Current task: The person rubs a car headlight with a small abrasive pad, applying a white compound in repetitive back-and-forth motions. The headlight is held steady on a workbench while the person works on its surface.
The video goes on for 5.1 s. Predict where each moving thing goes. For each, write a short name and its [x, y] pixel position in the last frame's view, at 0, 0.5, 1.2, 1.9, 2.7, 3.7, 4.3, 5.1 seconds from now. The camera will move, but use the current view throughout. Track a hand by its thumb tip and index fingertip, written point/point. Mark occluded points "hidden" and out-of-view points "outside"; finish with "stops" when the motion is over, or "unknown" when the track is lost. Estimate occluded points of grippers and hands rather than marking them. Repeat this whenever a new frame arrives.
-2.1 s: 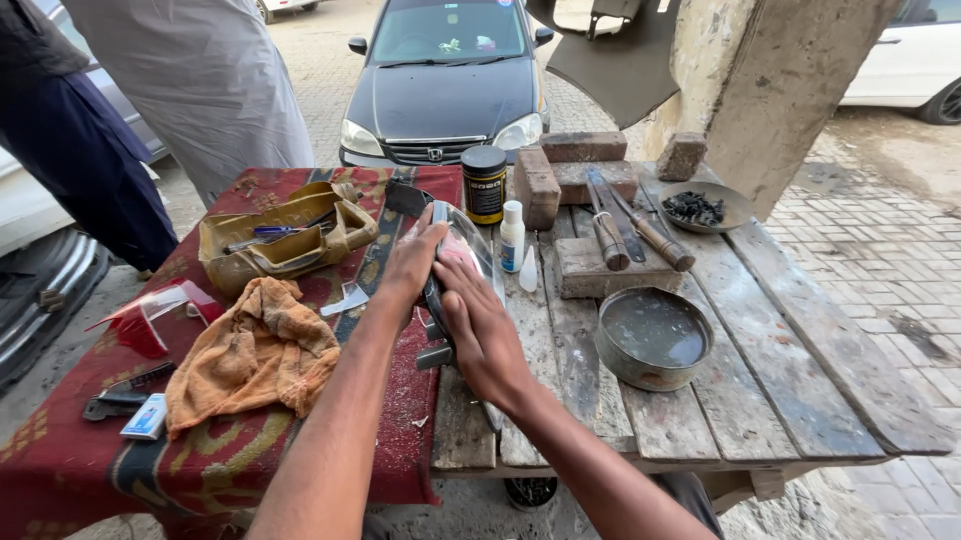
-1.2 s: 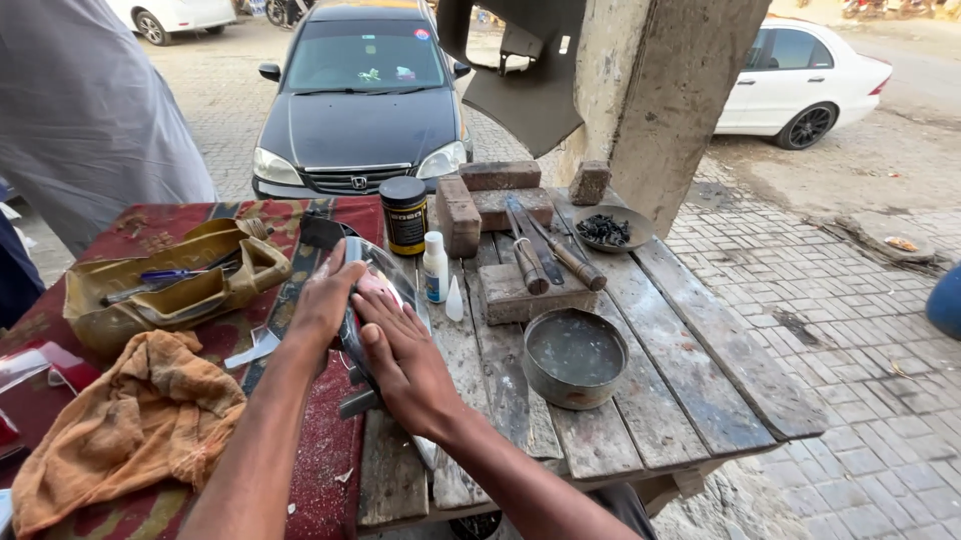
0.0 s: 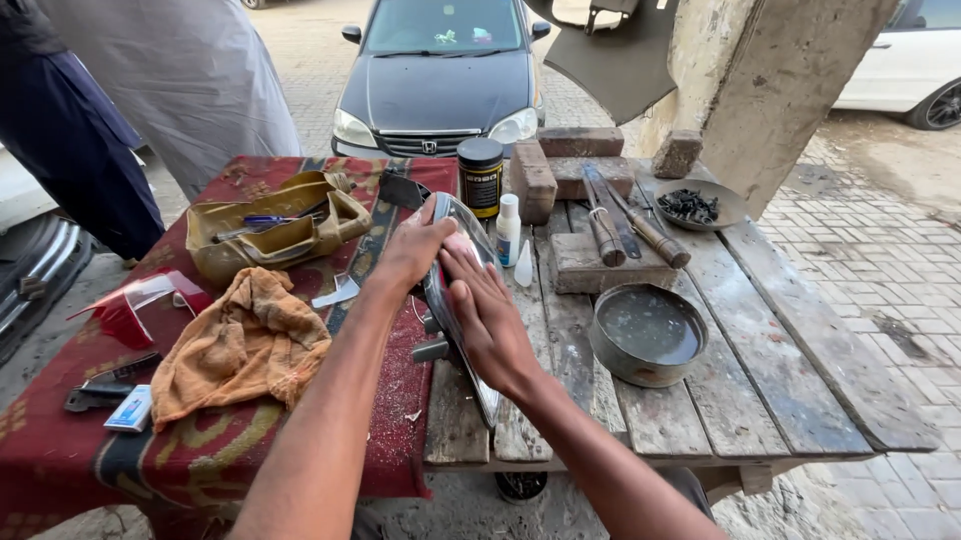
small black abrasive pad: [447, 298] [457, 299] [454, 295] [453, 277] [468, 315] hidden hidden [460, 296]
left hand: [462, 224]/[438, 197] [459, 216]/[438, 191] [451, 220]/[435, 191] [466, 218]/[452, 222] [467, 214]/[447, 236] [469, 219]/[455, 240] [454, 224]/[446, 253] [458, 223]/[440, 248]
right hand: [455, 286]/[441, 250] [466, 346]/[448, 299] [455, 345]/[449, 291] [451, 325]/[445, 274] [481, 363]/[461, 314] [471, 291]/[452, 255] [469, 276]/[454, 242] [472, 342]/[457, 293]

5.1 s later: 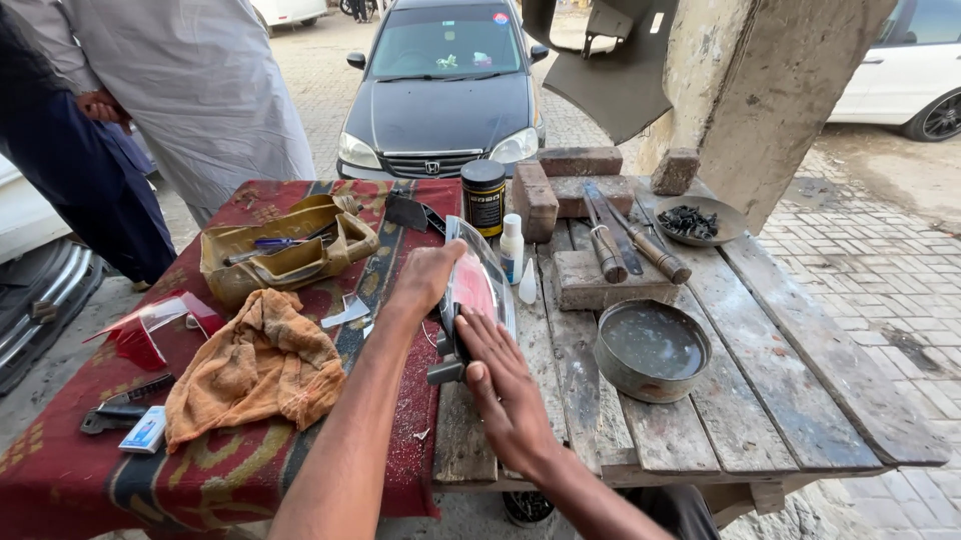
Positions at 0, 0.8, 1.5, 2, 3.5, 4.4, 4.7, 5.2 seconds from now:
small black abrasive pad: [463, 321] [477, 293] [469, 311] [459, 324] hidden [459, 313] [453, 313] [466, 278]
left hand: [461, 248]/[443, 273] [484, 254]/[468, 273] [467, 246]/[451, 271] [469, 249]/[446, 279] [512, 354]/[476, 294] [507, 352]/[472, 296] [521, 353]/[477, 285] [525, 355]/[482, 293]
right hand: [475, 366]/[460, 317] [484, 316]/[470, 280] [477, 351]/[463, 302] [476, 366]/[456, 318] [465, 346]/[434, 304] [478, 355]/[447, 310] [472, 348]/[444, 307] [487, 301]/[460, 269]

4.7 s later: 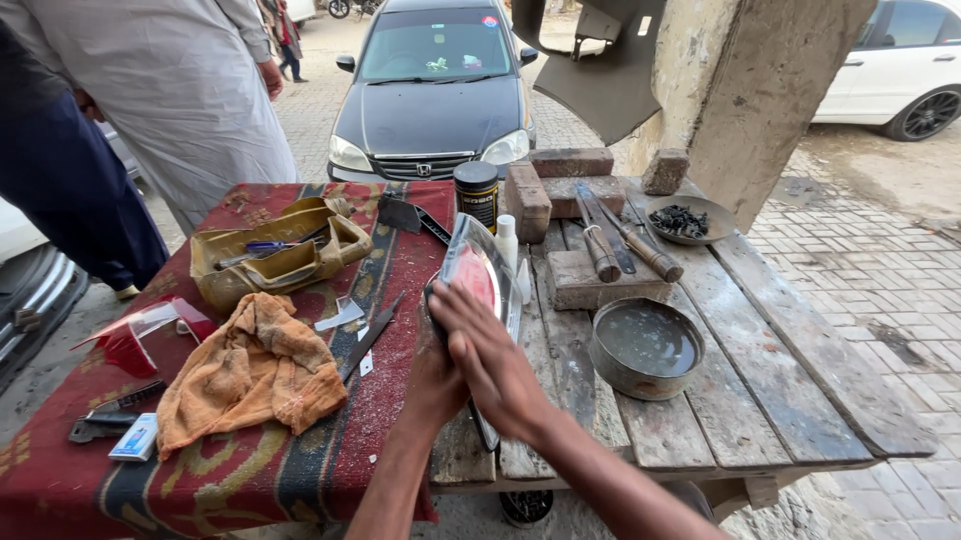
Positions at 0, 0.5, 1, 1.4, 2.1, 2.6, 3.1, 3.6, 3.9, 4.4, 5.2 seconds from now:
small black abrasive pad: [437, 305] [449, 270] [444, 322] [449, 313] [458, 299] [457, 304] [456, 309] [455, 315] [449, 318] [451, 324] [455, 333]
left hand: [505, 344]/[461, 278] [510, 346]/[466, 286] [500, 339]/[475, 294] [510, 341]/[464, 278] [504, 360]/[465, 296] [503, 344]/[461, 288] [501, 348]/[456, 290] [489, 354]/[459, 289] [487, 366]/[465, 310] [515, 343]/[458, 274] [494, 356]/[470, 308]
right hand: [455, 338]/[428, 300] [470, 292]/[443, 262] [470, 358]/[441, 319] [481, 310]/[461, 278] [470, 331]/[452, 294] [467, 312]/[451, 276] [473, 319]/[452, 284] [466, 340]/[447, 301] [469, 352]/[439, 313] [476, 294]/[453, 263] [475, 371]/[454, 323]

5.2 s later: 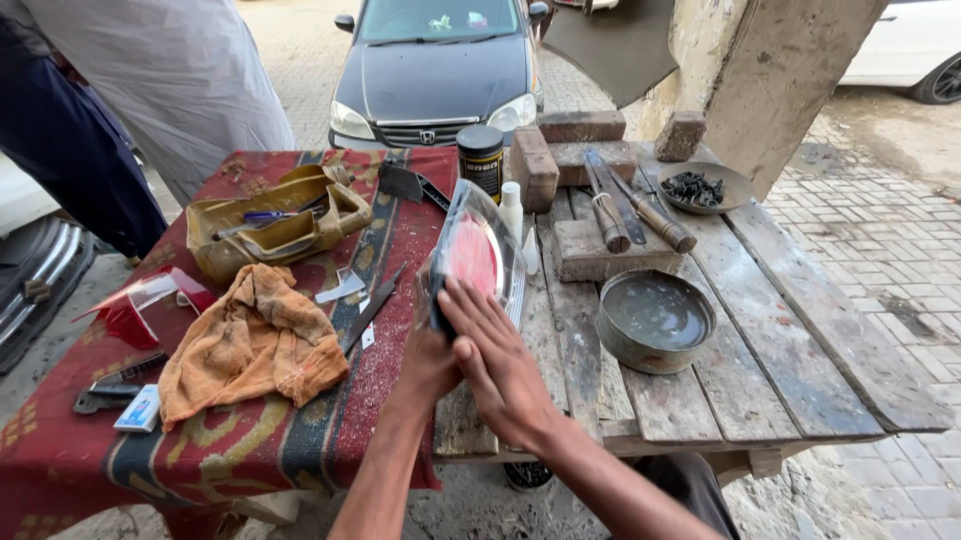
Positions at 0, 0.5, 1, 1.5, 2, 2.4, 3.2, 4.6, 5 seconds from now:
small black abrasive pad: [444, 305] [442, 305] [440, 306] [443, 298] [446, 290] [436, 241] [444, 313] hidden hidden
left hand: [488, 327]/[464, 279] [511, 333]/[453, 248] [493, 348]/[455, 283] [492, 336]/[451, 265] [488, 336]/[449, 265] [501, 333]/[443, 255] [489, 349]/[418, 271] [483, 320]/[435, 267] [502, 331]/[457, 262]
right hand: [464, 343]/[444, 294] [465, 268]/[454, 234] [453, 341]/[440, 298] [449, 300]/[448, 256] [438, 321]/[439, 270] [422, 269]/[431, 228] [438, 387]/[440, 307] [443, 353]/[434, 287] [446, 284]/[450, 236]

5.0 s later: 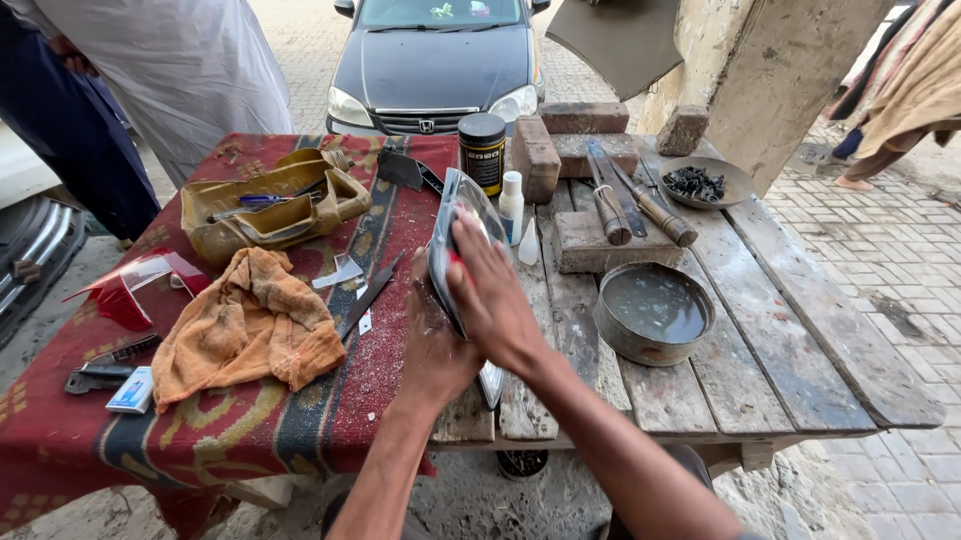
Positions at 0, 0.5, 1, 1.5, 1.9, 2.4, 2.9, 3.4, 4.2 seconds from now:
left hand: [506, 318]/[462, 248] [492, 338]/[442, 272] [502, 330]/[422, 246] [481, 315]/[430, 255] [489, 344]/[433, 261] [496, 342]/[417, 246] [494, 334]/[442, 255] [488, 343]/[414, 258] [490, 333]/[441, 273]
right hand: [454, 268]/[456, 220] [442, 362]/[453, 287] [442, 288]/[445, 231] [440, 362]/[446, 279] [438, 410]/[449, 312] [434, 347]/[442, 271] [432, 284]/[450, 227] [431, 380]/[448, 298] [414, 355]/[427, 271]

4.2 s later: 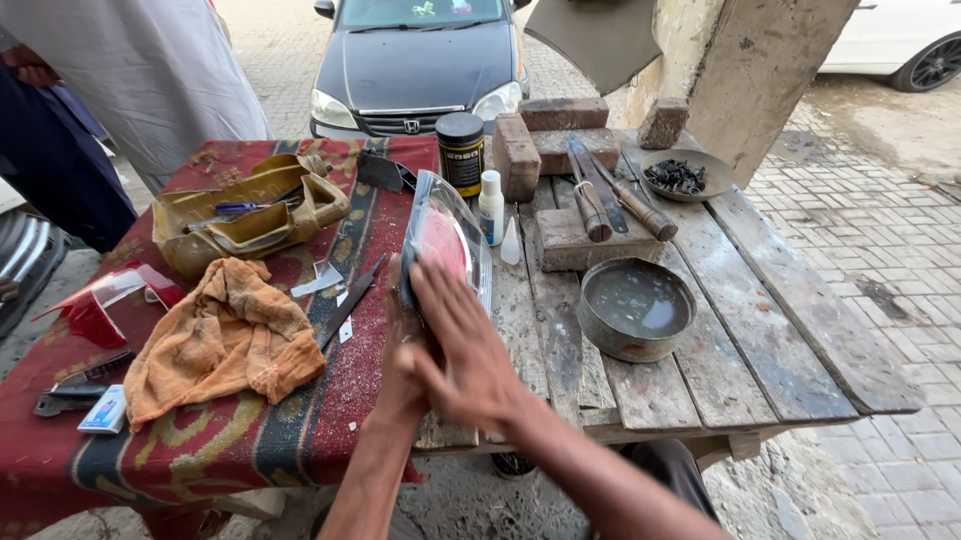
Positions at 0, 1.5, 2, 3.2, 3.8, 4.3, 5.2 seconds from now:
small black abrasive pad: hidden hidden [428, 299] hidden [503, 287] [634, 277] [653, 265]
left hand: [479, 331]/[427, 273] [479, 322]/[436, 263] [480, 339]/[406, 267] [468, 321]/[445, 276] [473, 321]/[391, 256] stops
right hand: [400, 356]/[411, 272] [411, 281]/[435, 228] [412, 372]/[428, 294] [406, 286]/[419, 230] [535, 270]/[514, 276] [621, 275]/[614, 268] [650, 262]/[645, 255]

